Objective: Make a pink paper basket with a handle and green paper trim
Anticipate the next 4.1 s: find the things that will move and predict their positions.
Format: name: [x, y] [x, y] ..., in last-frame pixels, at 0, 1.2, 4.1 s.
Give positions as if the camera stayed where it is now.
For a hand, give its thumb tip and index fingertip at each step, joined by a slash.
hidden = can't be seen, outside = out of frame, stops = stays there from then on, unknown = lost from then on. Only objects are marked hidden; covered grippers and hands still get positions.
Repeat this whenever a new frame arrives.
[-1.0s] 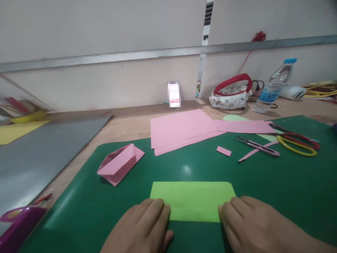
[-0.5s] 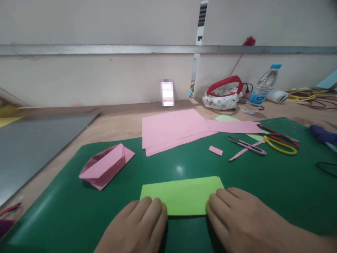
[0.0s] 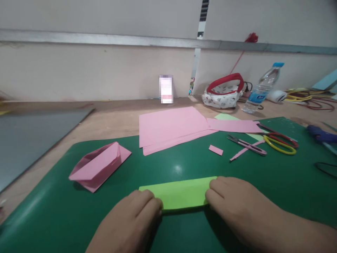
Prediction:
left hand: [157, 214]/[157, 225] [160, 202]/[149, 219] [151, 218]/[162, 211]
right hand: [218, 201]/[214, 210] [212, 196]/[218, 200] [215, 198]/[214, 210]

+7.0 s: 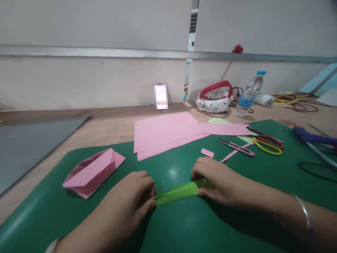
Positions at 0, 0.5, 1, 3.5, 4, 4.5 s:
light green folded paper: [177, 193] [176, 212] [178, 216] [174, 212] [163, 218] [160, 219]
left hand: [153, 197]/[148, 206] [167, 221]/[154, 252] [166, 217]/[161, 235] [155, 216]/[159, 231] unknown
right hand: [200, 190]/[195, 183] [198, 208]/[192, 215] [192, 215]/[197, 224] [193, 207]/[190, 210] [195, 209]/[188, 209] [195, 206]/[189, 210]

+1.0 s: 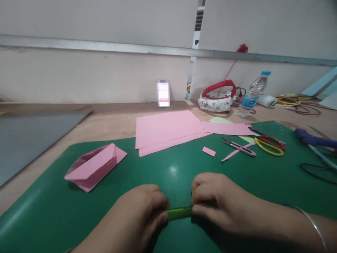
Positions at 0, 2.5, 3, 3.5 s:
light green folded paper: [179, 212] [175, 208] [164, 213] [161, 214]
left hand: [167, 212]/[162, 229] [156, 211]/[160, 226] unknown
right hand: [194, 211]/[197, 220] [194, 204]/[191, 206] [196, 206]/[189, 206] [197, 203]/[190, 206]

